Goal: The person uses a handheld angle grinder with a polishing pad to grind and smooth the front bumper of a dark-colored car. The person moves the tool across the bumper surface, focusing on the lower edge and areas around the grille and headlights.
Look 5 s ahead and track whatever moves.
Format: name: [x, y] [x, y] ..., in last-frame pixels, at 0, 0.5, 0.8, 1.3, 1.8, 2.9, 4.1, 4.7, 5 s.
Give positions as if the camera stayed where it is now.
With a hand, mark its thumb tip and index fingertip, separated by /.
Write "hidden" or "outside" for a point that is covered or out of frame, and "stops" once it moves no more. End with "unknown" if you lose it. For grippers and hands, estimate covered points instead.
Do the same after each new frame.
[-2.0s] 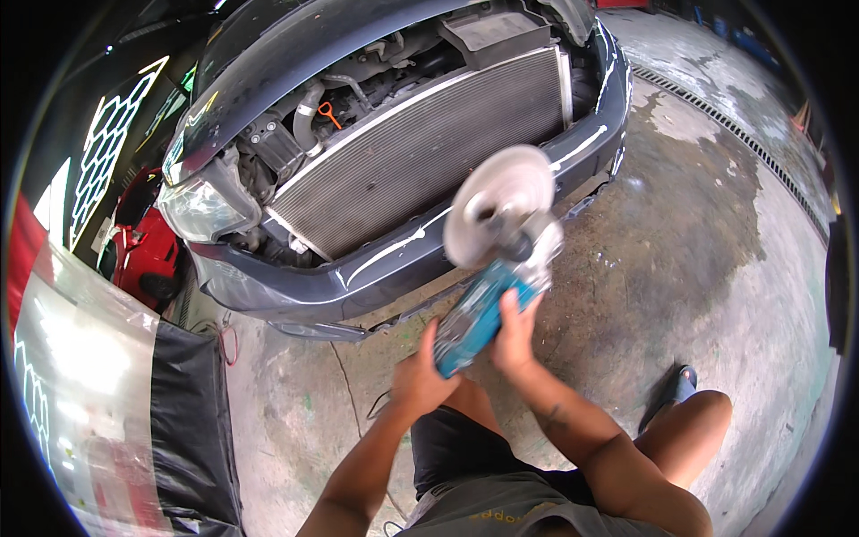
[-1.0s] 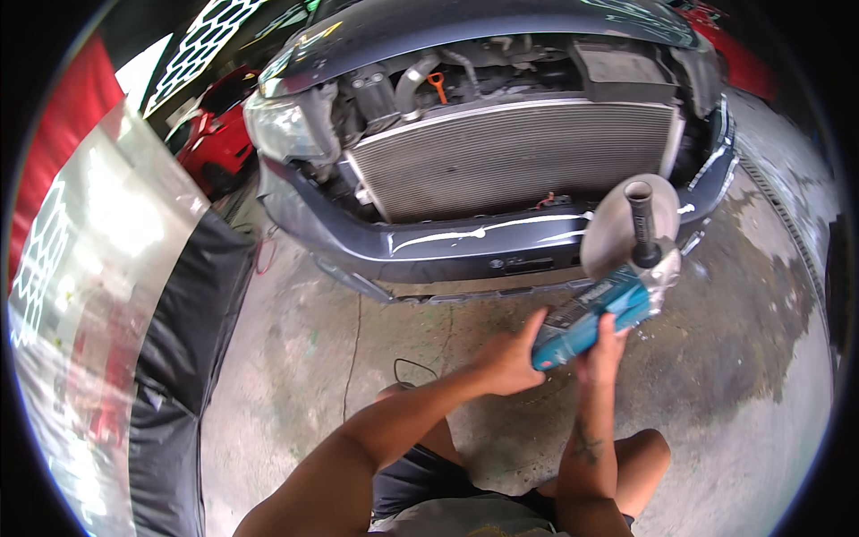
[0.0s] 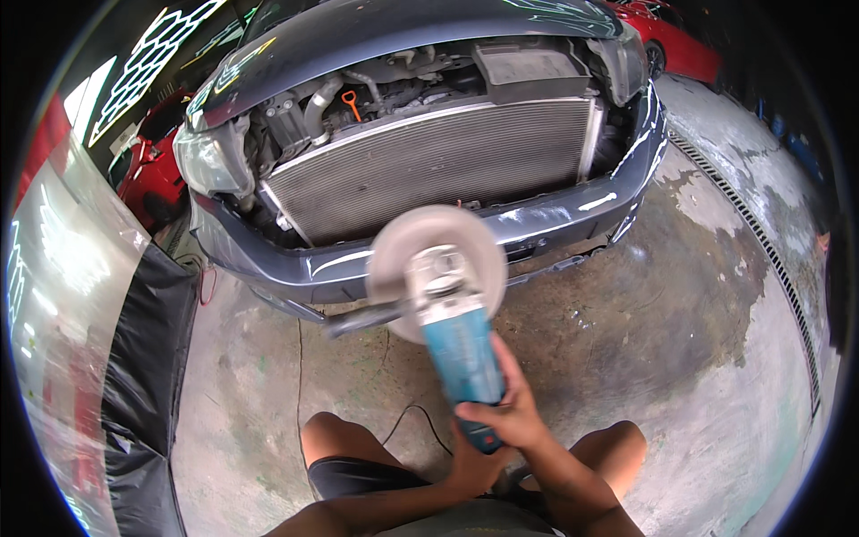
teal angle grinder with polishing pad: [454, 320] [491, 299] [342, 329] [450, 310] [286, 315] [227, 274] [224, 301] [393, 350] [479, 341]
left hand: [511, 440]/[474, 408] [495, 348]/[512, 335] [345, 360]/[389, 340] [457, 348]/[475, 329] [296, 341]/[314, 325] [225, 276]/[256, 272] [227, 324]/[254, 305] [395, 388]/[417, 341] [473, 385]/[482, 347]
right hand: [458, 408]/[487, 334] [499, 393]/[519, 324] [371, 404]/[404, 327] [480, 454]/[498, 408] [342, 431]/[349, 394] [261, 373]/[274, 339] [279, 400]/[280, 346] [435, 442]/[449, 390] [480, 428]/[495, 392]

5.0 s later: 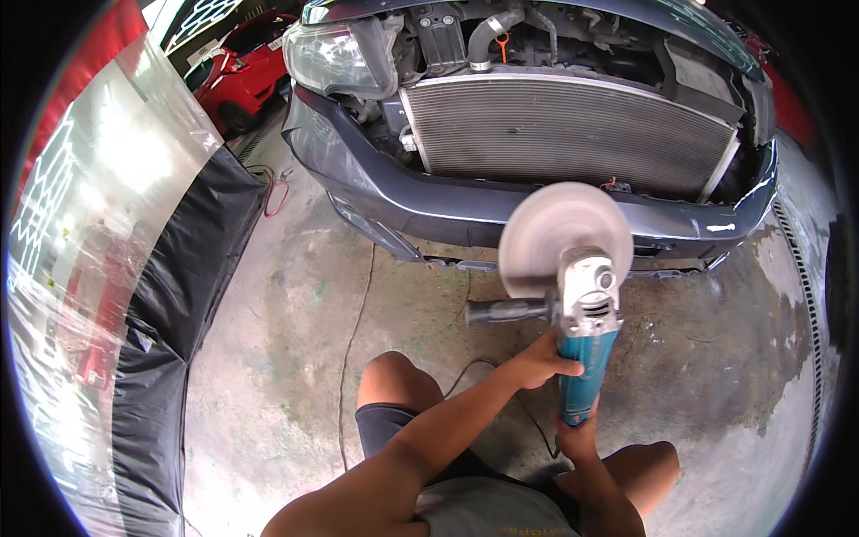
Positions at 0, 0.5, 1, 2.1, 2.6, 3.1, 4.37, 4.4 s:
teal angle grinder with polishing pad: [585, 326] [392, 274] [616, 302] [609, 269] [481, 237] [717, 295] [643, 325] [637, 327]
left hand: [578, 371]/[589, 333] [385, 304]/[427, 275] [623, 328]/[629, 320] [620, 277]/[636, 286] [456, 225]/[515, 245] [733, 293]/[730, 304] [645, 365]/[646, 335] [635, 366]/[638, 336]
right hand: [553, 415]/[578, 382] [435, 385]/[464, 328] [616, 439]/[627, 397] [630, 442]/[651, 391] [530, 404]/[568, 333] [724, 429]/[720, 396] [578, 412]/[610, 386] [575, 411]/[609, 384]

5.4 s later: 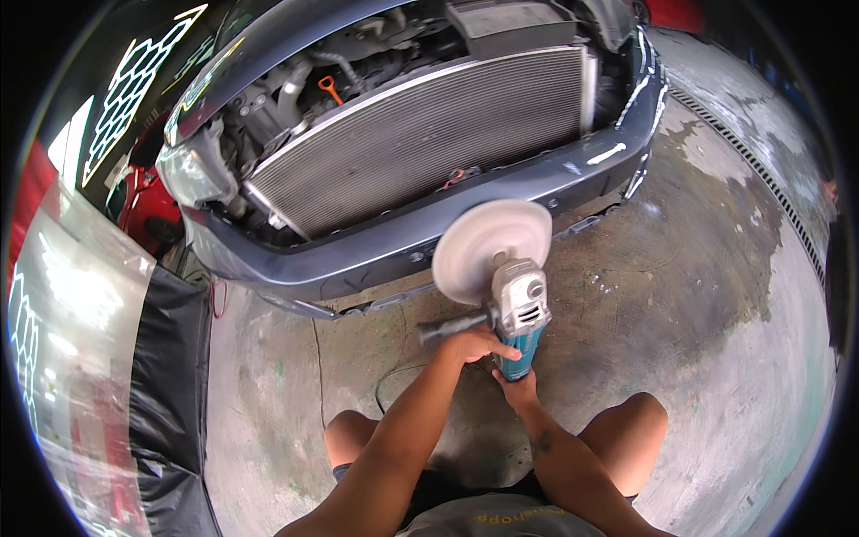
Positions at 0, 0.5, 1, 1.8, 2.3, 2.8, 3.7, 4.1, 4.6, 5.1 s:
teal angle grinder with polishing pad: [517, 317] [352, 357] [515, 284] [545, 274] [505, 292] [561, 258] [594, 264] [465, 317] [405, 311] [585, 263]
left hand: [517, 358]/[527, 333] [355, 392]/[370, 330] [523, 327]/[539, 302] [557, 304]/[569, 292] [524, 311]/[542, 300] [577, 270]/[594, 267] [612, 294]/[617, 287] [474, 350]/[499, 322] [399, 337]/[448, 310] [600, 288]/[606, 278]
right hand: [494, 371]/[507, 358] [427, 412]/[438, 384] [563, 447]/[557, 443] [582, 433]/[572, 425] [568, 445]/[559, 435] [622, 420]/[618, 414] [616, 421]/[603, 428] [524, 461]/[525, 430] [483, 454]/[493, 429] [606, 416]/[591, 419]

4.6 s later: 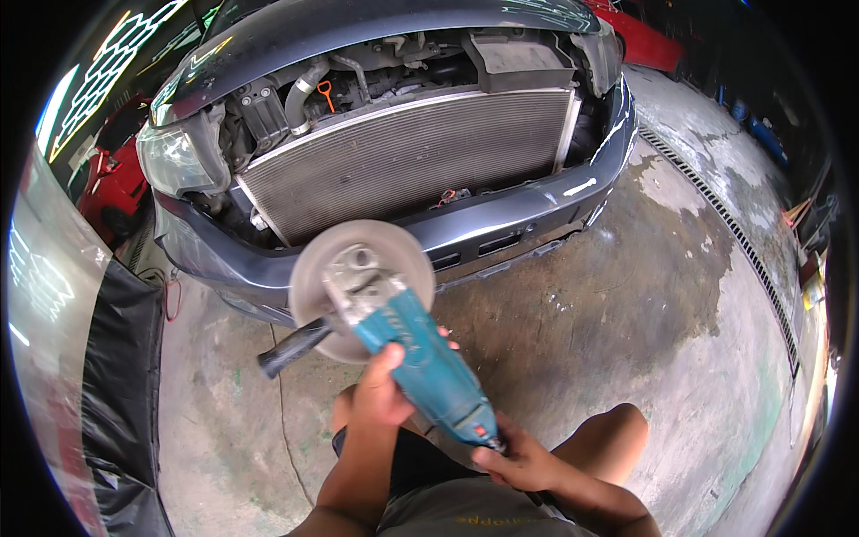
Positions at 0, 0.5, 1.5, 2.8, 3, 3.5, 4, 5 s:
teal angle grinder with polishing pad: [393, 322] [554, 282] [455, 291] [153, 259] [134, 253] [213, 294] [173, 282] [182, 291]
left hand: [395, 346]/[433, 322] [570, 304]/[571, 295] [458, 295]/[489, 286] [143, 224]/[175, 215] [123, 221]/[153, 211] [207, 287]/[238, 280] [161, 279]/[204, 266] [167, 307]/[209, 277]
right hand: [472, 453]/[473, 433] [576, 412]/[559, 419] [547, 435]/[553, 421] [165, 313]/[195, 335] [134, 313]/[159, 332] [275, 426]/[287, 398] [232, 396]/[250, 369] [255, 399]/[261, 363]

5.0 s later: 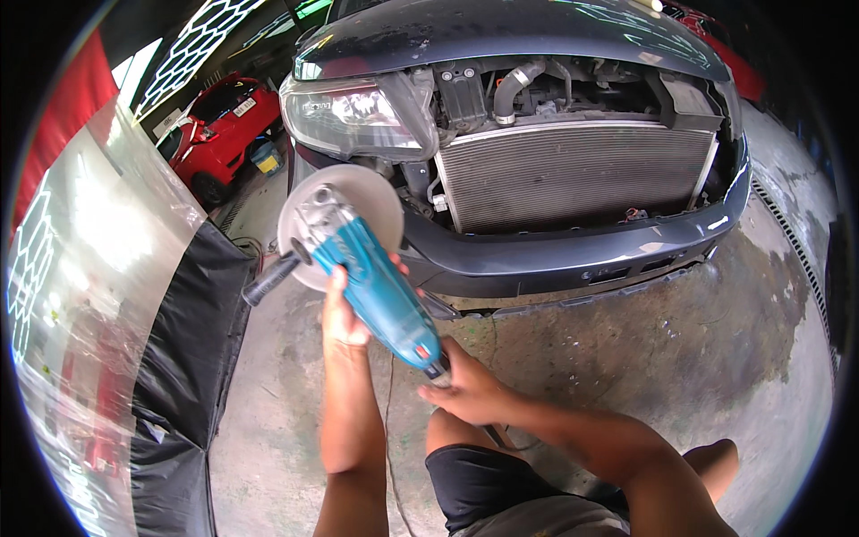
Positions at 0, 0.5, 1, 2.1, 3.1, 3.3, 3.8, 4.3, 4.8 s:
teal angle grinder with polishing pad: [352, 259] [508, 361] [406, 291] [516, 329] [481, 354] [598, 343] [471, 316] [442, 295] [576, 347]
left hand: [336, 274]/[385, 250] [520, 392]/[522, 357] [412, 305]/[440, 297] [531, 341]/[546, 333] [501, 386]/[520, 348] [610, 374]/[613, 347] [476, 325]/[486, 316] [428, 308]/[464, 299] [596, 377]/[598, 341]
right hand: [420, 389]/[430, 350] [539, 478]/[538, 460] [472, 442]/[473, 398] [563, 478]/[566, 442] [533, 468]/[542, 439] [636, 449]/[613, 456] [550, 416]/[527, 438] [508, 417]/[497, 410] [572, 449]/[585, 430]

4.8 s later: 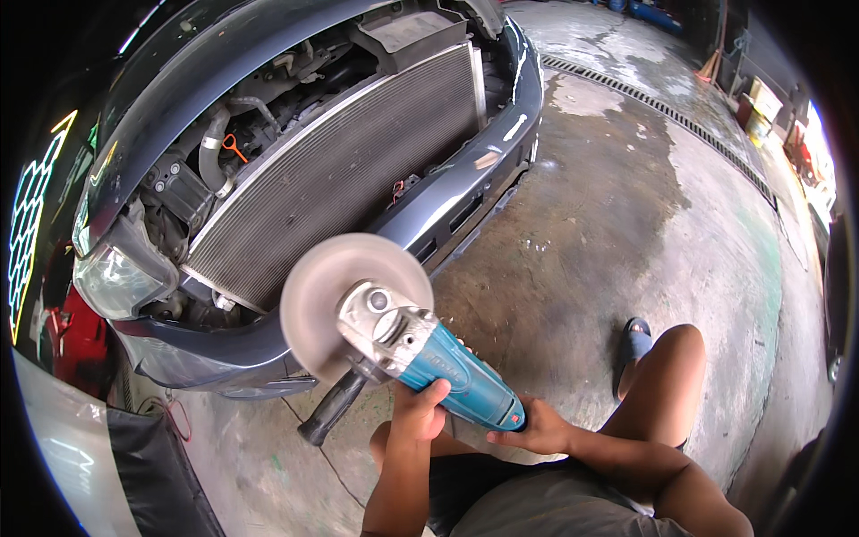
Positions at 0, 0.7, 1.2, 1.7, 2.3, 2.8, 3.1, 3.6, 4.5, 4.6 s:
teal angle grinder with polishing pad: [420, 353] [535, 227] [551, 181] [579, 141] [581, 93] [579, 73] [583, 44] [584, 44] [578, 106] [578, 112]
left hand: [444, 384]/[437, 334] [574, 233]/[545, 212] [585, 175]/[562, 175] [591, 137]/[585, 145] [575, 88]/[578, 97] [575, 68]/[579, 76] [576, 37]/[579, 46] [575, 32]/[584, 39] [587, 96]/[585, 101] [587, 102]/[585, 108]
right hand: [489, 439]/[495, 407] [548, 316]/[544, 312] [616, 263]/[601, 250] [657, 225]/[641, 213] [652, 170]/[637, 162] [652, 143]/[639, 133] [655, 104]/[646, 97] [661, 96]/[650, 89] [674, 162]/[663, 155] [676, 170]/[663, 163]

